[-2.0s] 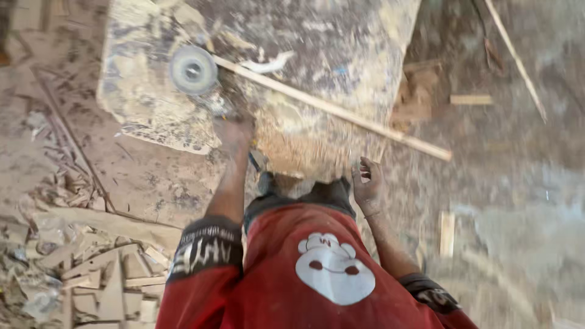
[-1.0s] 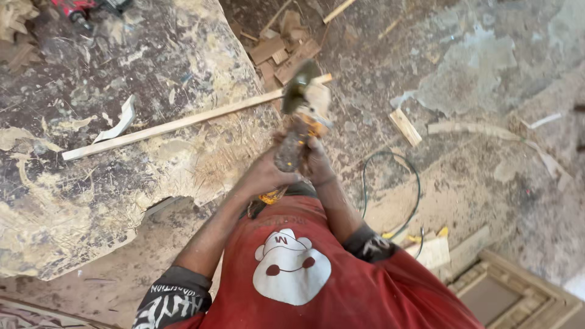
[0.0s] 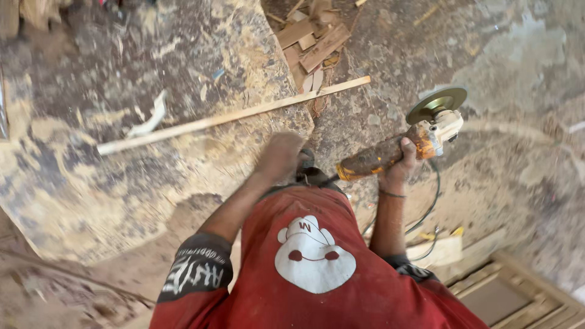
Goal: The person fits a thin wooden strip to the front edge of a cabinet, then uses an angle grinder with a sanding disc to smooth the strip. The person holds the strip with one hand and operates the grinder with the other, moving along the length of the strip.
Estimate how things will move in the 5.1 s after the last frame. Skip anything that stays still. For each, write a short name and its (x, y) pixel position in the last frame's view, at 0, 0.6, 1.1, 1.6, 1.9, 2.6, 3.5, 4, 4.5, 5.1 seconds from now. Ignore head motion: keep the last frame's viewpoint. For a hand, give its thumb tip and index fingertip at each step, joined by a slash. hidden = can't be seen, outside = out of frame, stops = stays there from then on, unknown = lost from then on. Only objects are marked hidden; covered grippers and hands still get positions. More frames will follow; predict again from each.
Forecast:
orange angle grinder with sanding disc: (407, 143) (371, 219) (317, 172) (323, 151) (334, 154) (326, 144) (298, 151) (333, 126) (315, 137) (306, 153)
long thin wooden strip: (236, 115) (214, 149) (212, 172) (215, 176) (214, 175) (211, 174) stops
left hand: (302, 156)/(298, 146) (198, 162)/(195, 152) (181, 193)/(178, 189) (180, 212)/(174, 200) (179, 209)/(175, 197) (172, 205)/(170, 201) (170, 202)/(170, 194) (179, 205)/(176, 195) (188, 203)/(187, 196) (165, 200)/(167, 192)
right hand: (405, 143)/(410, 134) (363, 216)/(379, 205) (303, 183)/(307, 173) (311, 163)/(315, 155) (322, 162)/(328, 154) (311, 154)/(315, 143) (288, 161)/(293, 151) (314, 135)/(319, 128) (299, 144)/(301, 138) (297, 164)/(304, 155)

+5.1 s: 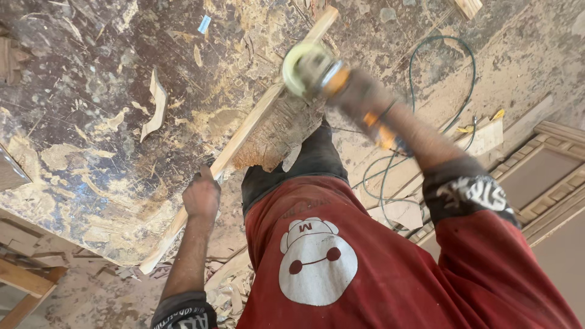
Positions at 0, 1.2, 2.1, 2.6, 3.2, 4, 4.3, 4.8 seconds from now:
orange angle grinder with sanding disc: (337, 85) (297, 126) (332, 98) (354, 107) (314, 126) (314, 110) (304, 118) (304, 118)
long thin wooden strip: (239, 139) (240, 136) (252, 120) (272, 102) (262, 113) (261, 117) (257, 124) (260, 114)
left hand: (205, 183)/(202, 174) (219, 181)/(213, 174) (224, 163)/(224, 148) (238, 154)/(227, 137) (206, 182)/(205, 181) (212, 187)/(206, 181) (214, 190)/(208, 180) (211, 187)/(204, 174)
right hand: (331, 103)/(335, 88) (299, 136)/(303, 117) (323, 117)/(326, 106) (342, 123)/(344, 110) (305, 148)/(308, 133) (304, 113)/(298, 100) (307, 136)/(308, 116) (303, 135)/(314, 117)

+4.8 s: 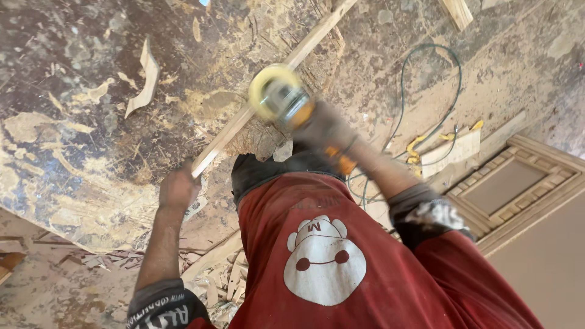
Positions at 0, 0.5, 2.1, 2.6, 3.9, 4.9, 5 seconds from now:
orange angle grinder with sanding disc: (301, 112) (378, 49) (406, 18) (354, 84) (379, 32) (349, 55) (334, 67)
long thin wooden strip: (253, 105) (268, 92) (269, 79) (268, 81) (263, 83) (269, 71) (264, 75)
left hand: (197, 177)/(190, 163) (189, 168)/(189, 167) (190, 177)/(183, 170) (198, 163)/(184, 165) (191, 169)/(187, 155) (186, 170)/(178, 159) (185, 171)/(177, 163)
right hand: (299, 130)/(311, 112) (354, 68)/(360, 57) (390, 28)/(392, 20) (342, 102)/(346, 93) (354, 46)/(358, 39) (355, 52)/(345, 44) (332, 83)/(331, 64)

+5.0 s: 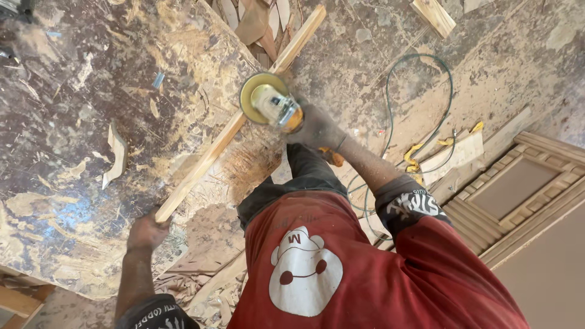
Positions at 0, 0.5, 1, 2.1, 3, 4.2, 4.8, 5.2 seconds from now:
orange angle grinder with sanding disc: (290, 118) (322, 94) (365, 45) (241, 172) (238, 170) (333, 80) (266, 132) (375, 36)
right hand: (289, 133)/(288, 114) (317, 113)/(319, 101) (345, 65)/(351, 54) (243, 192)/(246, 169) (241, 187)/(247, 157) (315, 94)/(322, 83) (269, 151)/(274, 131) (357, 47)/(362, 37)

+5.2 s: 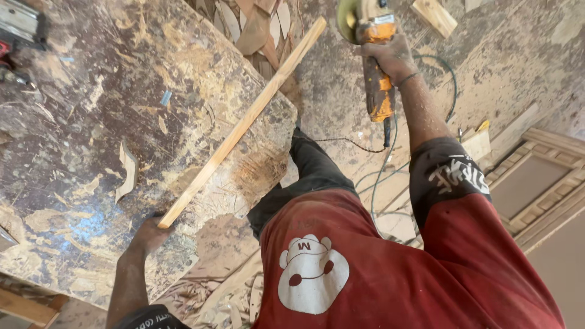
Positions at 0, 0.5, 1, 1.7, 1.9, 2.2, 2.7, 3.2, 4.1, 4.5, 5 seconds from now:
orange angle grinder with sanding disc: (378, 44) (340, 127) (246, 187) (292, 133) (240, 183) (302, 119) (366, 48) (327, 85) (242, 185) (302, 126) (245, 179)
long thin wooden strip: (244, 124) (249, 123) (233, 143) (241, 133) (245, 129) (251, 121) (252, 116) (251, 121) (242, 134) stops
left hand: (175, 228)/(171, 218) (182, 222)/(178, 210) (185, 209)/(174, 209) (191, 207)/(177, 204) (189, 212)/(172, 207) (187, 218)/(169, 217) (183, 220)/(165, 221) (182, 217)/(166, 221) (170, 209)/(171, 209) (175, 208)/(174, 208) (176, 201)/(175, 206)
right hand: (360, 56)/(364, 46) (329, 136)/(330, 125) (236, 207)/(238, 191) (285, 148)/(281, 144) (240, 204)/(246, 180) (293, 139)/(298, 125) (350, 65)/(355, 55) (314, 100)/(315, 89) (240, 210)/(252, 184) (292, 143)/(304, 129) (247, 202)/(254, 184)

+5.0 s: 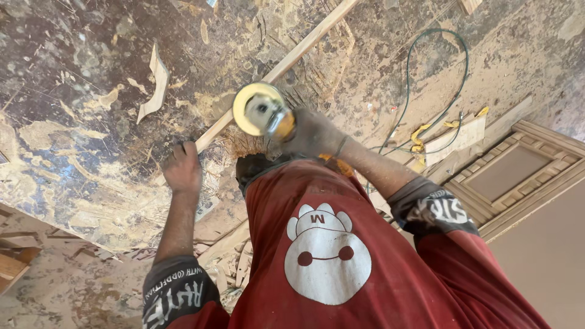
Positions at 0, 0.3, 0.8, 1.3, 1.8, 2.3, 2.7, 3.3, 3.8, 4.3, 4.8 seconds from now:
orange angle grinder with sanding disc: (281, 123) (346, 63) (323, 89) outside (373, 49) outside (340, 79) (345, 75) (363, 57) (410, 15) (394, 36)
long thin wooden strip: (271, 79) (270, 78) (277, 69) (274, 68) (279, 63) (280, 66) (271, 77) (262, 84) (265, 79) (268, 75) (263, 73)
left hand: (189, 148)/(188, 152) (190, 149)/(188, 149) (184, 155)/(181, 148) (182, 167)/(173, 157) (182, 162)/(174, 156) (180, 156)/(176, 157) (183, 158)/(177, 145) (182, 162)/(177, 151) (182, 161)/(175, 150) (179, 163)/(171, 151) (182, 158)/(175, 154)
right hand: (282, 148)/(288, 131) (334, 84)/(343, 73) (313, 116)/(321, 87) (412, 11)/outside (364, 74)/(367, 64) (425, 12)/(429, 0) (330, 104)/(334, 87) (337, 94)/(342, 84) (352, 77)/(357, 62) (403, 28)/(404, 24) (378, 56)/(383, 44)

